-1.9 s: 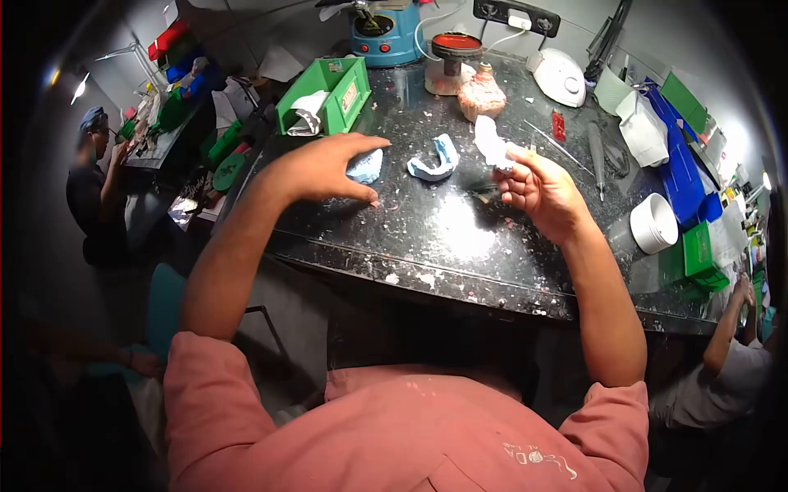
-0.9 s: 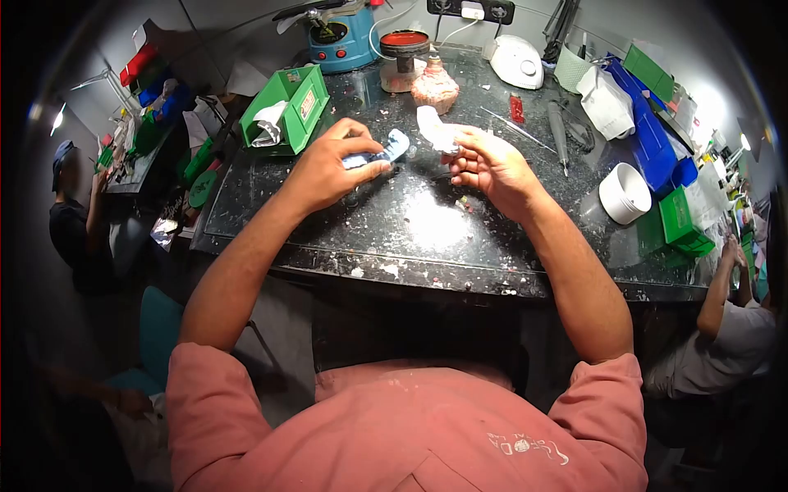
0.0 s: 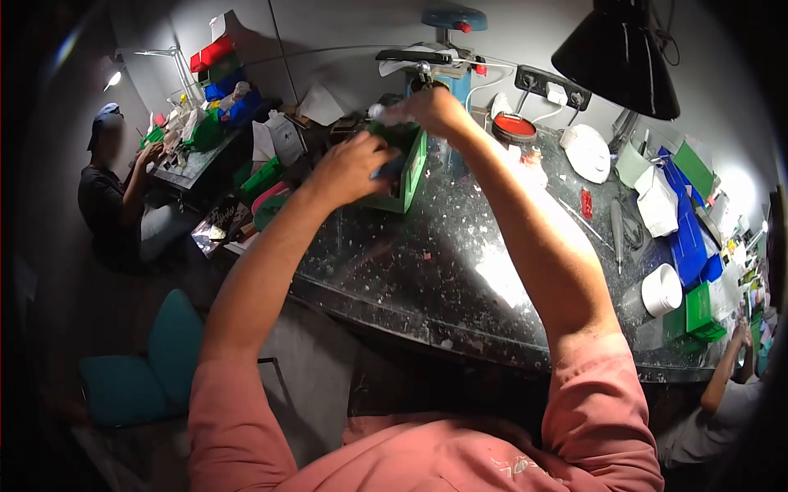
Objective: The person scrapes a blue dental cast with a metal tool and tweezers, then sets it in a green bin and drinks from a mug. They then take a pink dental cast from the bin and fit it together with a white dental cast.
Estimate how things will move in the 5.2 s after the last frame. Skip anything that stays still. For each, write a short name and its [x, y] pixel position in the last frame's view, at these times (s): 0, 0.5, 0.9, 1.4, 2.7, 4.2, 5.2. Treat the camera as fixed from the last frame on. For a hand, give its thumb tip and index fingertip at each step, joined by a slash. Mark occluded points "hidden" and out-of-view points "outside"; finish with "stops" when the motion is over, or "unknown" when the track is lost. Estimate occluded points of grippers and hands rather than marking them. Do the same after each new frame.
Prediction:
blue dental cast: [403, 200] [371, 180] [356, 180] [393, 165] hidden hidden hidden
white dental cast: [380, 113] [401, 142] [419, 144] [412, 141] hidden hidden hidden
green plastic bin: [396, 170] [396, 170] [396, 170] [404, 156] [195, 149] hidden hidden
left hand: [388, 183]/[392, 155] [379, 171]/[364, 134] [372, 180]/[364, 158] [380, 157]/[370, 165] [196, 156]/[169, 166] [350, 353]/[356, 350] [440, 403]/[436, 392]
right hand: [396, 113]/[400, 109] [411, 151]/[417, 135] [513, 303]/[512, 282] [535, 339]/[533, 330] [521, 306]/[521, 300] [528, 382]/[533, 379] [483, 428]/[469, 416]

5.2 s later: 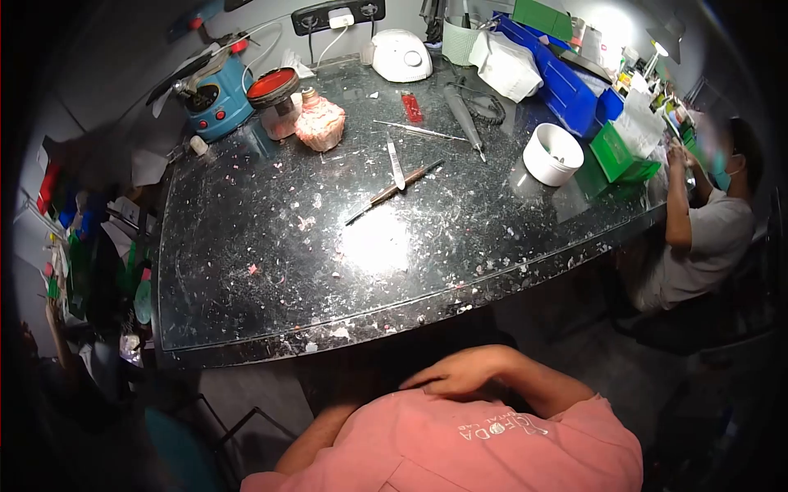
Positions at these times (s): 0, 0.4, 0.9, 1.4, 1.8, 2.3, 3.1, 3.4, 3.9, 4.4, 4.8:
white and blue mug with tooth cartoon: hidden hidden hidden [508, 80] [519, 70] [452, 153] [422, 180] [397, 305] [391, 371] [406, 360] [404, 339]
white paper tissue: [506, 65] [506, 65] [506, 65] [504, 65] [518, 52] [425, 120] [360, 139] [365, 144] [364, 141] [365, 144] [362, 133]
left hand: [387, 377]/[380, 366] [392, 371]/[387, 364] [404, 382]/[402, 374] [362, 379]/[368, 380] [402, 413]/[409, 399] [444, 175]/[368, 78] [333, 149]/[335, 137] [334, 150]/[337, 132] [332, 153]/[337, 132] [335, 152]/[339, 133] [337, 145]/[340, 131]
right hand: [422, 395]/[406, 385] [532, 316]/[516, 314] [565, 70]/[554, 72] [523, 76]/[527, 89] [543, 71]/[546, 84] [489, 151]/[483, 173] [488, 183]/[485, 216] [524, 353]/[521, 278] [516, 409]/[531, 362] [536, 396]/[542, 346] [533, 404]/[540, 349]

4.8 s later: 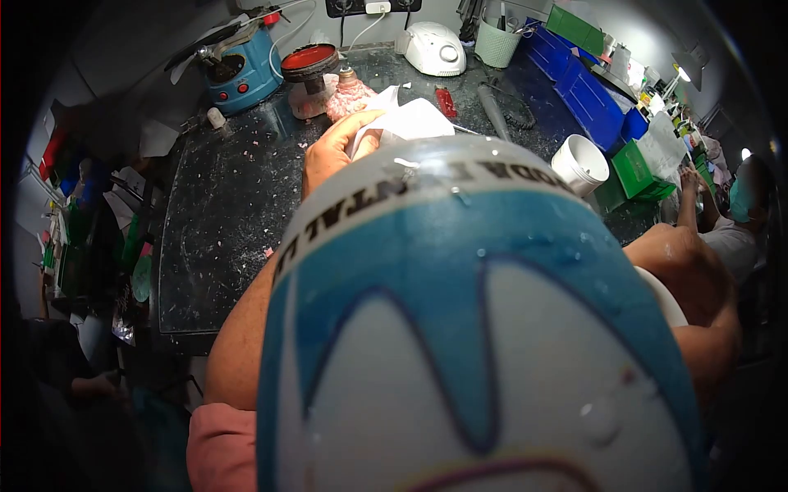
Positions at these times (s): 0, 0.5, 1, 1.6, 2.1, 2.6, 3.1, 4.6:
white and blue mug with tooth cartoon: [474, 338] [476, 343] [479, 357] [511, 331] [515, 328] [515, 333] [523, 339] [561, 383]
white paper tissue: [400, 121] [400, 118] [403, 129] [404, 136] [405, 139] [407, 141] [409, 144] [400, 140]
right hand: [598, 400]/[610, 348] [603, 409]/[617, 352] [593, 410]/[609, 351] [576, 357]/[579, 323] [579, 352]/[580, 319] [578, 354]/[582, 321] [579, 359]/[593, 326] [670, 414]/[678, 369]

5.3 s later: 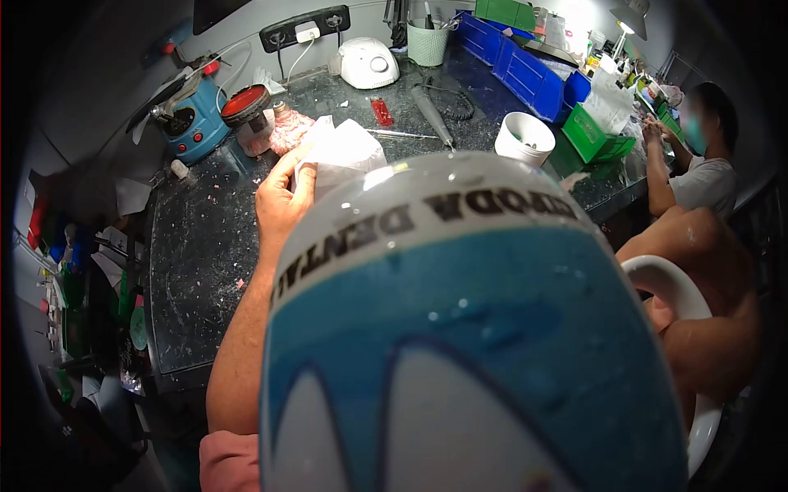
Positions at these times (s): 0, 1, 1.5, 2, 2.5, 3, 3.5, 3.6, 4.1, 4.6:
white and blue mug with tooth cartoon: [468, 344] [476, 330] [478, 358] [481, 324] [477, 321] [450, 369] [437, 366] [437, 361] [442, 331] [447, 322]
white paper tissue: [340, 150] [332, 143] [339, 159] [339, 161] [339, 161] [340, 159] [341, 157] [342, 154] [323, 132] [316, 130]
right hand: [605, 372]/[611, 309] [614, 388]/[614, 321] [617, 375]/[608, 314] [539, 349]/[567, 289] [534, 350]/[565, 289] [559, 394]/[581, 320] [552, 394]/[575, 324] [556, 389]/[578, 318] [567, 391]/[592, 323] [574, 379]/[598, 322]

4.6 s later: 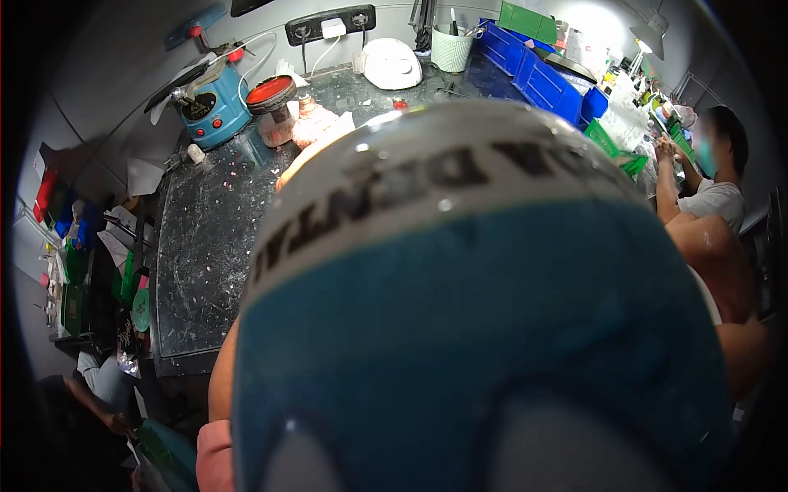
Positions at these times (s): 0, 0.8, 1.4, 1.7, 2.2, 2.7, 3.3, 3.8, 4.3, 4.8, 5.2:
white and blue mug with tooth cartoon: [478, 314] [484, 311] [478, 332] [492, 345] [501, 342] [498, 330] [538, 370] [491, 202] [514, 180] [486, 165] [483, 167]
white paper tissue: [342, 124] [355, 130] [366, 135] [364, 138] [361, 144] [358, 136] [357, 151] [400, 123] [446, 87] [504, 150] [482, 164]
right hand: [594, 370]/[615, 319] [607, 354]/[624, 317] [605, 336]/[621, 311] [589, 308]/[620, 305] [625, 358]/[634, 317] [622, 360]/[638, 312] [599, 362]/[621, 317] [568, 227]/[534, 232] [567, 192]/[544, 216] [531, 187]/[520, 195] [525, 189]/[517, 191]

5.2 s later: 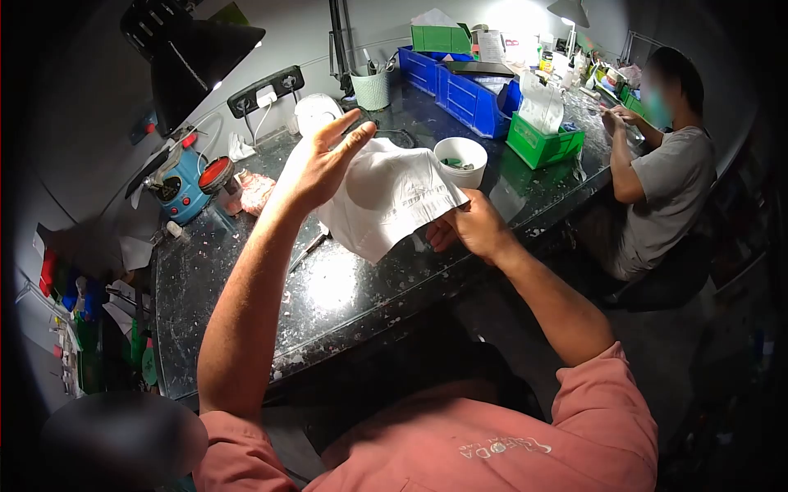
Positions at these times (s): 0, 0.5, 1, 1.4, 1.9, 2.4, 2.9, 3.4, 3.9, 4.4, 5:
white and blue mug with tooth cartoon: [389, 197] [402, 197] [410, 136] [415, 95] [413, 102] stops
white paper tissue: [388, 194] [399, 194] [416, 176] [408, 71] [408, 85] stops
left hand: [367, 128]/[357, 116] [347, 128]/[348, 113] [317, 168]/[307, 152] [323, 222]/[305, 189] [318, 225]/[301, 190] [314, 224]/[300, 191] [272, 239]/[256, 251] [223, 251]/[226, 256] [229, 246]/[228, 250] stops
right hand: [430, 205]/[427, 209] [446, 208]/[442, 213] [471, 172]/[466, 192] [454, 72]/[462, 100] [432, 90]/[439, 111] [441, 103]/[445, 110] [349, 135]/[358, 143] [293, 180]/[308, 184] [412, 405]/[381, 380] unknown

